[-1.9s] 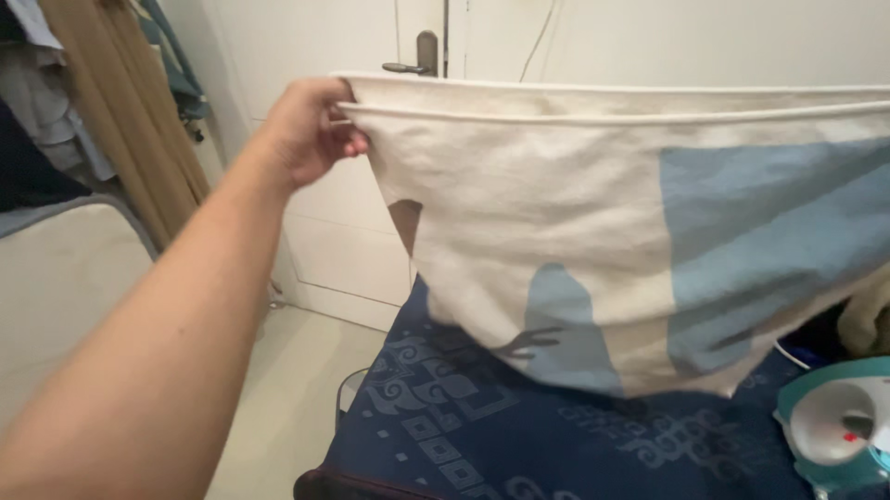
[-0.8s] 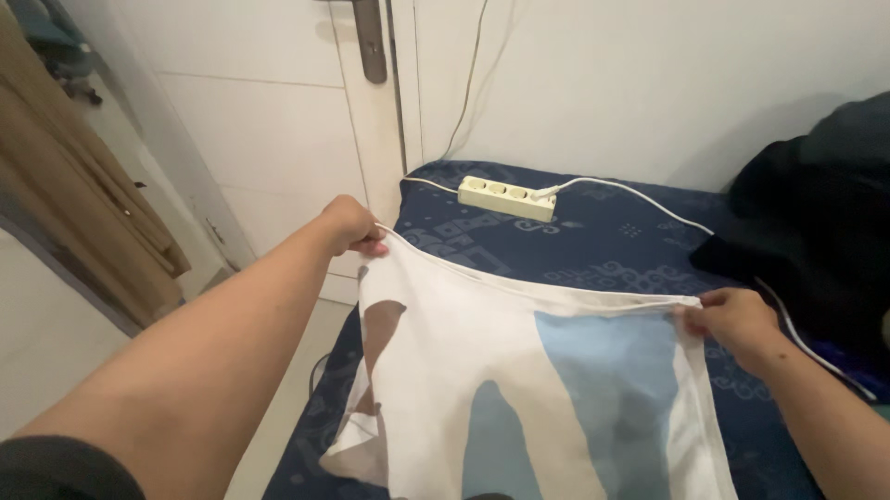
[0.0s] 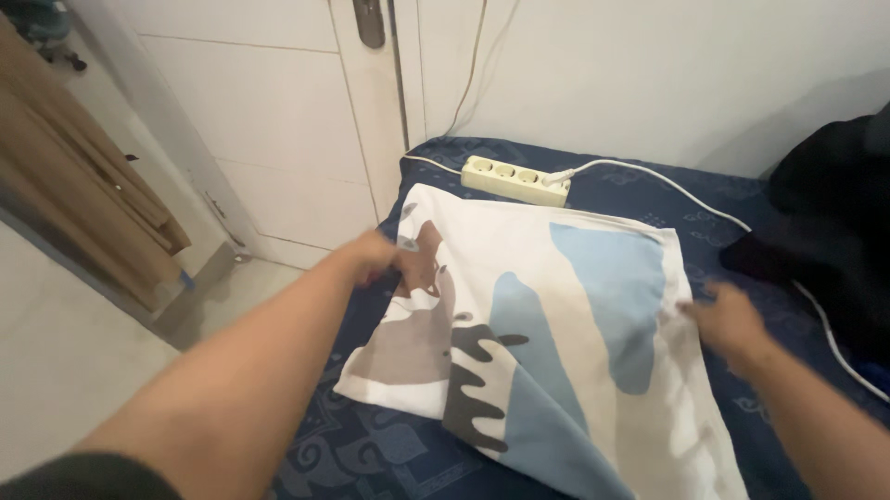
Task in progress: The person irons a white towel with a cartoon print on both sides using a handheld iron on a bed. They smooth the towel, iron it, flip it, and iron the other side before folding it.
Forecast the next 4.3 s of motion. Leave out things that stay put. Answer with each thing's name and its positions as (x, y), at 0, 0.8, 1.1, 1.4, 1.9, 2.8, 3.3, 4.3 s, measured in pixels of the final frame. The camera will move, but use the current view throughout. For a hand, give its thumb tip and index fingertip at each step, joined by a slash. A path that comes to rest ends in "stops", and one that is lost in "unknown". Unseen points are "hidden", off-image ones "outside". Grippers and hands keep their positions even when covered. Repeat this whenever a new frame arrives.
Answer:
white cartoon-print towel: (535, 340) (546, 339) (543, 349) (529, 355) (520, 310) (515, 285) (522, 292) (536, 379)
left hand: (405, 260)/(398, 254) (347, 393)/(339, 402) (323, 393)/(335, 396) (324, 441)/(316, 394) (331, 424)/(339, 388) (316, 368)/(336, 353) (315, 382)/(332, 365) (326, 462)/(322, 448)
right hand: (680, 306)/(710, 285) (795, 445)/(787, 464) (831, 485)/(833, 497) (755, 486)/(739, 489) (733, 141)/(704, 121) (457, 329)/(431, 329) (630, 317)/(624, 311) (773, 499)/(769, 482)

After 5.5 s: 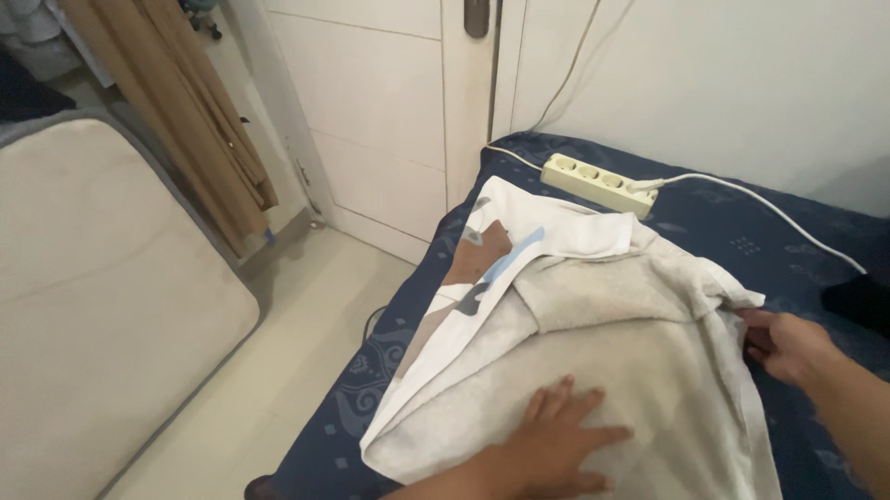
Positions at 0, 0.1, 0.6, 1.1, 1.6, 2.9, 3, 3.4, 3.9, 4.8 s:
white cartoon-print towel: (577, 340) (576, 338) (569, 339) (572, 333) (594, 342) (592, 366) (592, 368) (588, 370) (588, 369) (579, 344)
left hand: (601, 487)/(625, 433) (598, 497)/(628, 445) (550, 422)/(565, 387) (417, 381)/(408, 342) (386, 399)/(382, 385) (368, 412)/(369, 408) (357, 406)/(360, 400) (353, 431)/(359, 426) (343, 434)/(344, 429) (541, 357)/(505, 278)
right hand: (748, 313)/(742, 315) (752, 309)/(747, 310) (742, 271)/(754, 263) (626, 235)/(629, 241) (787, 375)/(801, 369) outside outside outside outside (761, 314)/(762, 328)

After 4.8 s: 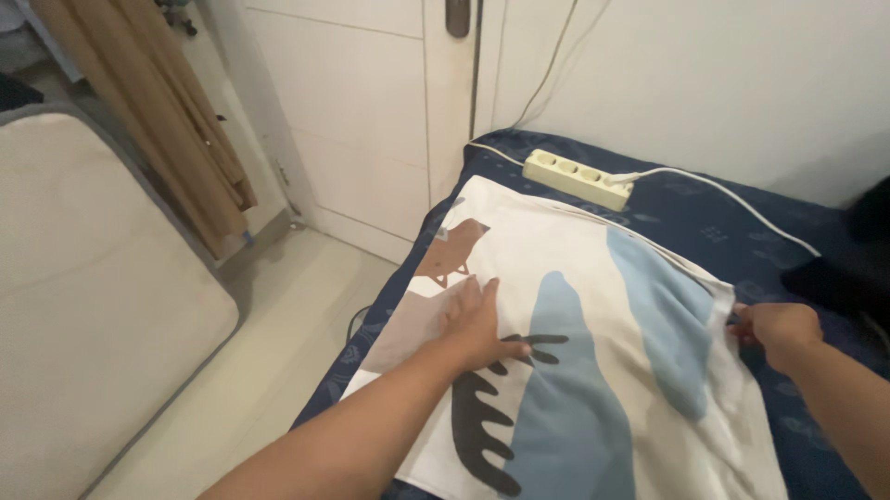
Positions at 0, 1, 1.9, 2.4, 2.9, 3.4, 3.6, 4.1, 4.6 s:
white cartoon-print towel: (563, 340) (568, 339) (576, 324) (559, 320) (573, 339) (573, 350) (568, 372) stops
left hand: (527, 353)/(492, 276) (487, 201)/(466, 198) (539, 236)/(519, 201) (480, 336)/(454, 298) (367, 377)/(343, 375) (353, 409)/(339, 418) (352, 412)/(337, 418) (352, 410)/(342, 419) (347, 428)/(339, 449)
right hand: (735, 309)/(736, 323) (737, 284)/(738, 287) (693, 270)/(701, 256) (626, 384)/(628, 352) (757, 448)/(789, 446) outside outside outside outside/(774, 483)

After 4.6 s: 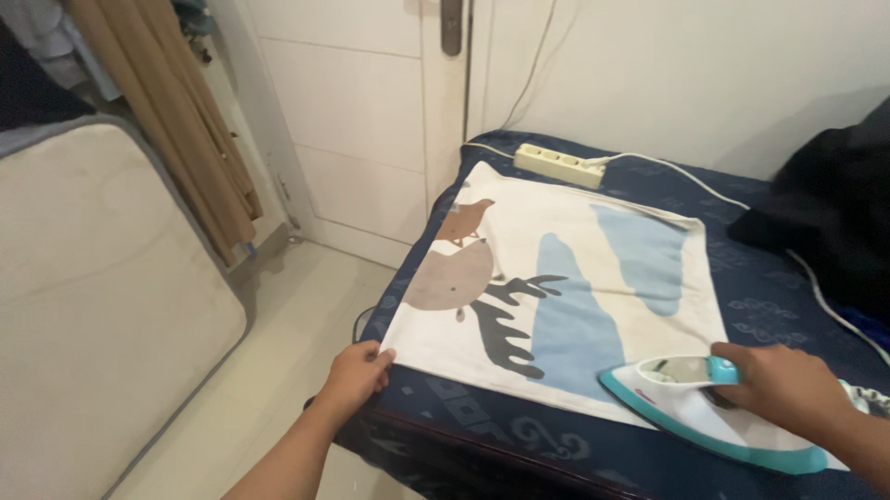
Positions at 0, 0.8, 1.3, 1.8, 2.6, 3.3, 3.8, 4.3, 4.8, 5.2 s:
white cartoon-print towel: (563, 285) (563, 289) (555, 284) (552, 286) (547, 284) (540, 281) (540, 281) (540, 281) (522, 260) (501, 260)
teal and white iron: (709, 410) (547, 374) (612, 380) (443, 347) (515, 344) (696, 384) (532, 345) (501, 245) (474, 310) (493, 237)
left hand: (393, 353)/(386, 370) (381, 353)/(377, 370) (376, 351)/(371, 369) (378, 351)/(370, 366) (368, 364)/(356, 361) (533, 364)/(516, 321) (428, 343)/(399, 312) (395, 342)/(370, 317) (375, 332)/(363, 334) (370, 336)/(361, 341)
right hand: (716, 396)/(717, 359) (545, 361)/(541, 332) (612, 361)/(616, 340) (437, 326)/(444, 311) (507, 314)/(513, 296) (701, 355)/(708, 350) (533, 315)/(528, 294) (494, 225)/(497, 214) (466, 278)/(459, 265) (481, 209)/(487, 202)

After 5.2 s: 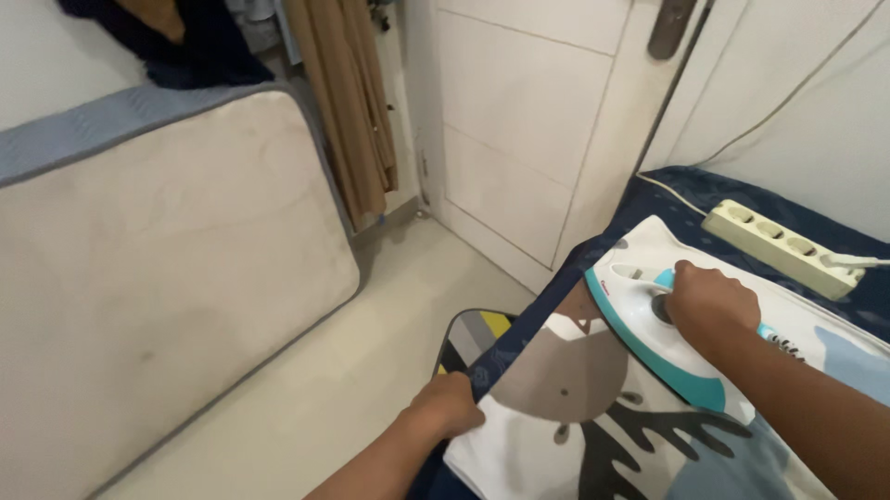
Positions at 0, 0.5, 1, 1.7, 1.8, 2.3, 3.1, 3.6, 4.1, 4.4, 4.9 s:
white cartoon-print towel: (681, 396) (732, 390) (726, 395) (743, 423) (748, 419) (754, 425) (722, 413) stops
teal and white iron: (667, 331) (672, 443) outside outside outside outside outside outside (723, 461) (788, 382) (735, 404)
left hand: (472, 416)/(460, 413) (582, 274)/(572, 263) (669, 268)/(674, 251) (677, 263)/(676, 262) (679, 261)/(679, 259) (672, 275)/(679, 251) (637, 351)/(650, 316) (603, 350)/(604, 312) (556, 341)/(537, 339) (551, 343)/(537, 342) (540, 350)/(525, 359)
right hand: (667, 301)/(680, 292) (697, 412)/(706, 390) (824, 440)/(826, 448) outside outside outside (860, 418)/(866, 429) (799, 410)/(808, 431) (726, 447)/(760, 440) (762, 340)/(811, 352) (708, 368)/(746, 352)

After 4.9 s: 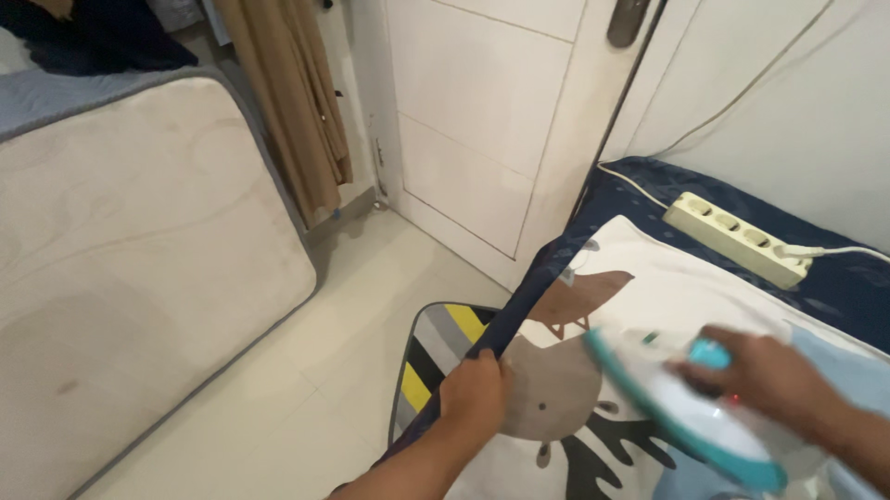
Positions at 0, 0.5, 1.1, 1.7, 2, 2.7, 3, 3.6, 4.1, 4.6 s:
teal and white iron: (695, 400) (624, 312) (663, 304) outside outside (776, 472) outside (794, 471) (873, 396) (834, 465)
left hand: (506, 362)/(490, 373) (488, 405)/(469, 404) (486, 403)/(472, 388) (614, 383)/(610, 336) (624, 408)/(622, 355) (617, 387)/(622, 340) (617, 384)/(622, 336) (628, 363)/(619, 316) (607, 366)/(596, 319) (530, 368)/(509, 325)
right hand: (672, 371)/(705, 349) (608, 295)/(638, 273) (636, 265)/(679, 271) (795, 457)/outside outside (770, 413)/(823, 443) outside (800, 443)/(821, 426) (866, 338)/outside (825, 421)/(871, 448)

